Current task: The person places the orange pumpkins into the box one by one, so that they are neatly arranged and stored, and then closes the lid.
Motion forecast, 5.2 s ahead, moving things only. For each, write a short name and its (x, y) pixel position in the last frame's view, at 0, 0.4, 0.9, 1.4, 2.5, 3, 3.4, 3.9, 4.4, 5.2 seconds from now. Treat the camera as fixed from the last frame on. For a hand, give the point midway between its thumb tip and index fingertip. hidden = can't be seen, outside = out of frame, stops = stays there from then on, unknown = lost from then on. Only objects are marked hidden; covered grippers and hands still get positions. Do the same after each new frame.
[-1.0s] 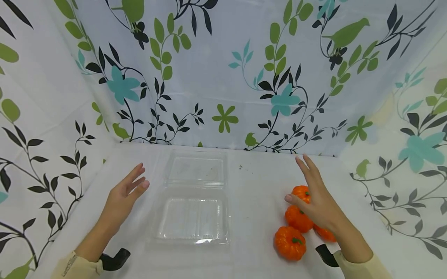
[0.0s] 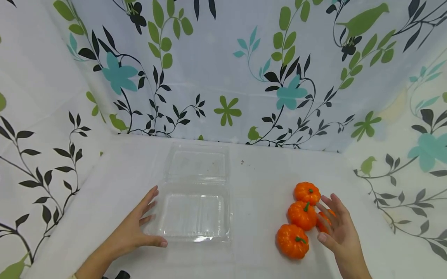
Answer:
small orange pumpkin: (292, 241) (292, 241) (292, 241) (291, 241) (262, 231) (233, 226) (206, 210) (197, 197) (188, 200) (180, 206)
right hand: (318, 207) (313, 228) (295, 238) (289, 241) (261, 229) (232, 222) (208, 205) (198, 196) (189, 198) (180, 205)

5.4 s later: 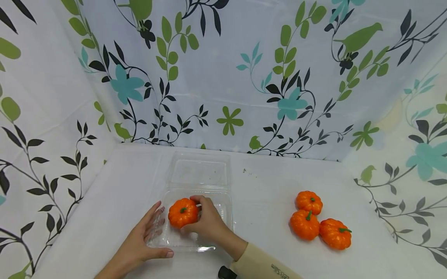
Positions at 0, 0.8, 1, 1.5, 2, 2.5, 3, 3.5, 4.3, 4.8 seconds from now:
right hand: (182, 212) (185, 212) (189, 212) (189, 212) (184, 209) (191, 207) (222, 203) (276, 200) (320, 216) (313, 222)

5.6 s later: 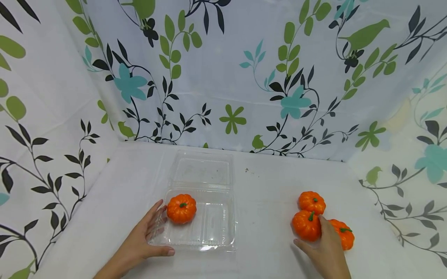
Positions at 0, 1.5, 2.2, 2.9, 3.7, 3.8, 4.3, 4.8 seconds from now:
small orange pumpkin: (306, 225) (292, 229) (284, 229) (261, 226) (223, 218) (221, 216) (213, 209) (211, 209)
right hand: (301, 227) (291, 228) (283, 227) (263, 222) (227, 214) (224, 213) (217, 207) (214, 207)

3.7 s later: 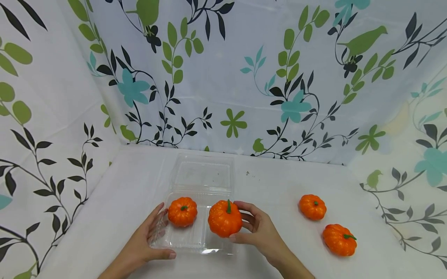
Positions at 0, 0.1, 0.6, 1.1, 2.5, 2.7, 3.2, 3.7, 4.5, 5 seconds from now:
small orange pumpkin: (225, 219) (223, 217) (216, 210) (213, 210) stops
right hand: (228, 216) (226, 214) (218, 209) (215, 209) (214, 214) (215, 214) (215, 214) (216, 212) (220, 212) (240, 205)

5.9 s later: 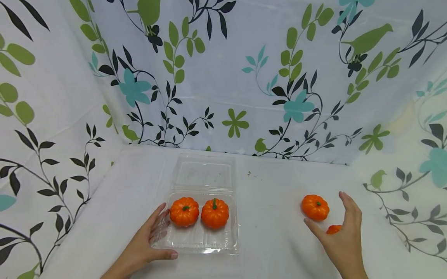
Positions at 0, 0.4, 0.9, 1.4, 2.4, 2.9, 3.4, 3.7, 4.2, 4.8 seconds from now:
small orange pumpkin: (335, 231) (335, 231) (335, 231) (335, 231) (341, 240) (337, 241) (331, 239) (324, 238) (307, 237) (283, 239)
right hand: (319, 204) (344, 219) (347, 232) (346, 236) (339, 239) (335, 239) (329, 233) (323, 231) (310, 232) (283, 229)

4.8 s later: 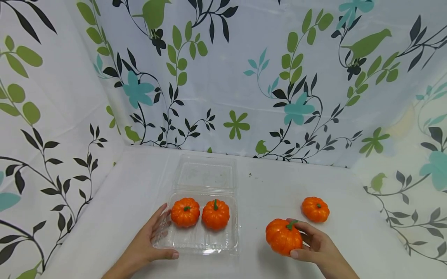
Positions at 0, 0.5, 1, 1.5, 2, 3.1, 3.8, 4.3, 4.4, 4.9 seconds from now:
small orange pumpkin: (284, 236) (247, 239) (214, 241) (197, 231) (190, 228) (183, 235) stops
right hand: (284, 230) (249, 231) (218, 231) (203, 221) (196, 221) (186, 229) (187, 230) (187, 231) stops

